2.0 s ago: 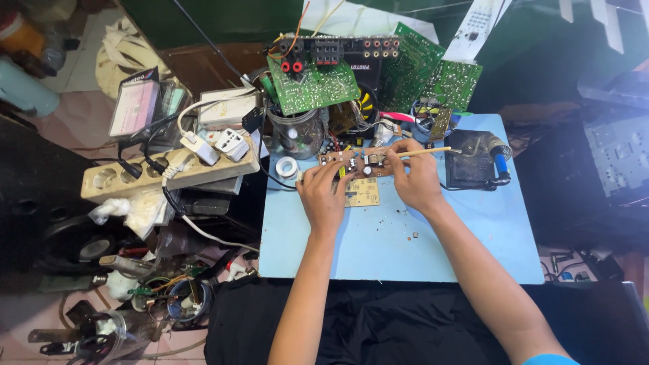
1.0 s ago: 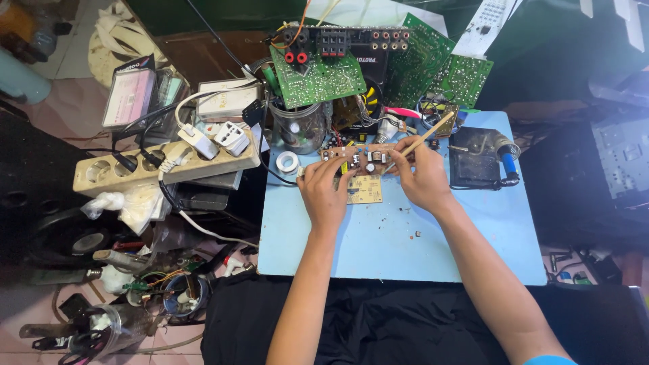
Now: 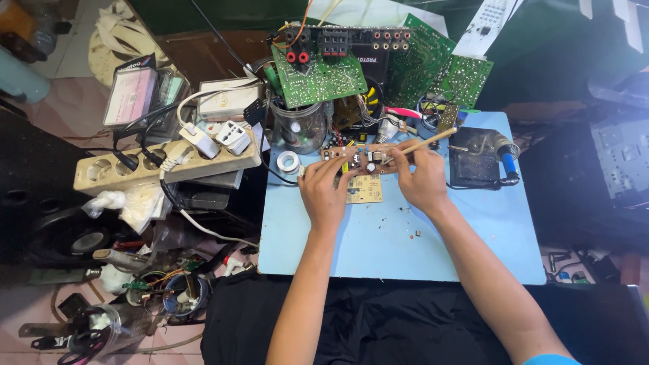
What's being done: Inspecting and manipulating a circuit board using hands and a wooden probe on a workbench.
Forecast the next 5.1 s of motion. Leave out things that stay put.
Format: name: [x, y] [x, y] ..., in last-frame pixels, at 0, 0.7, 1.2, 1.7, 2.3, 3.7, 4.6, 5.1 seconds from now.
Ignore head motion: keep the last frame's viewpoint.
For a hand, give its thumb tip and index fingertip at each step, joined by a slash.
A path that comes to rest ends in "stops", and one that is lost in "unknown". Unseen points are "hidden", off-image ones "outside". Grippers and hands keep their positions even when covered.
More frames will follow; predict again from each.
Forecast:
right hand: [394, 151]/[395, 152] [399, 145]/[396, 152] [398, 146]/[393, 150] [400, 144]/[393, 148] [396, 146]/[391, 152] [400, 148]/[391, 156] [406, 144]/[398, 152] [390, 148]/[390, 165]

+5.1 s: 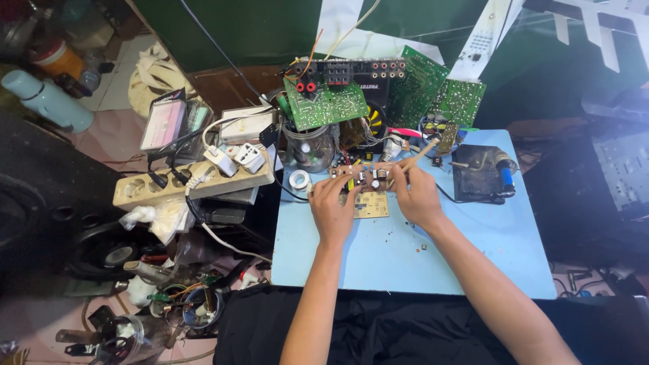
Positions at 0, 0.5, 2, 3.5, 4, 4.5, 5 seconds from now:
wooden-handled brush probe: [414, 160] [425, 164] [430, 160] [388, 147] [405, 160] [393, 180] [388, 178]
right hand: [391, 165]/[392, 181] [406, 160]/[397, 167] [403, 164]/[408, 159] [391, 167]/[393, 160] [385, 172]/[388, 165] [373, 185]/[370, 182] [371, 187]/[367, 185]

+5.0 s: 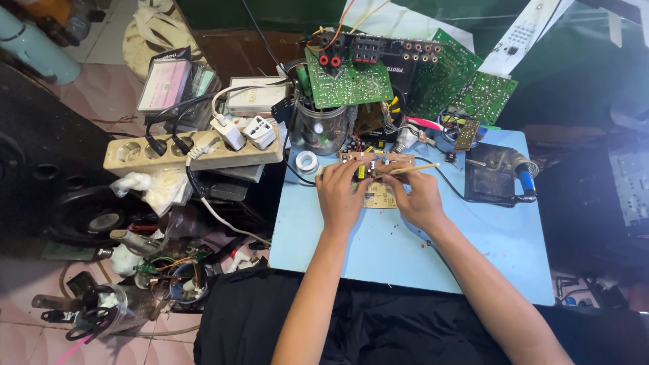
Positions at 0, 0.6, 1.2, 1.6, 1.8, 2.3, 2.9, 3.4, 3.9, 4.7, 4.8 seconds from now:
wooden-handled brush probe: [406, 169] [418, 164] [406, 174] [415, 166] [416, 163] [414, 169] [426, 175] [433, 170] [421, 171] [415, 178] [414, 177]
right hand: [386, 177]/[382, 174] [390, 172]/[390, 167] [378, 178]/[377, 176] [385, 174]/[388, 172] [387, 173]/[393, 171] [384, 173]/[388, 174] [393, 168]/[398, 167] [398, 169]/[402, 166] [388, 172]/[391, 168] stops

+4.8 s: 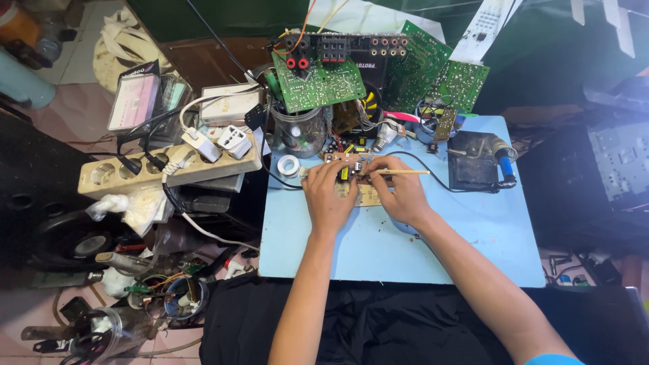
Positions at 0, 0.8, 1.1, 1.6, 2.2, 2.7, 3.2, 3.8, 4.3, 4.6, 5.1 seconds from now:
wooden-handled brush probe: [394, 172] [400, 174] [395, 171] [390, 173] [391, 175] [417, 167] [390, 137] [376, 164] [383, 167] [378, 165] [372, 165]
left hand: [353, 182]/[349, 166] [350, 179]/[348, 165] [350, 178]/[348, 166] [349, 176]/[347, 165] [351, 174]/[350, 167] [351, 173]/[350, 168] [355, 176]/[345, 157] [343, 170]/[343, 161] [351, 173]/[351, 170] [343, 171]/[345, 170] [333, 171]/[335, 169]
right hand: [371, 171]/[368, 169] [368, 175]/[368, 171] [366, 175]/[366, 172] [364, 173]/[361, 170] [359, 173]/[359, 171] [374, 169]/[381, 156] [381, 160]/[393, 145] [396, 167]/[384, 159] [389, 169]/[384, 164] [387, 161]/[388, 159] [382, 165]/[389, 157]

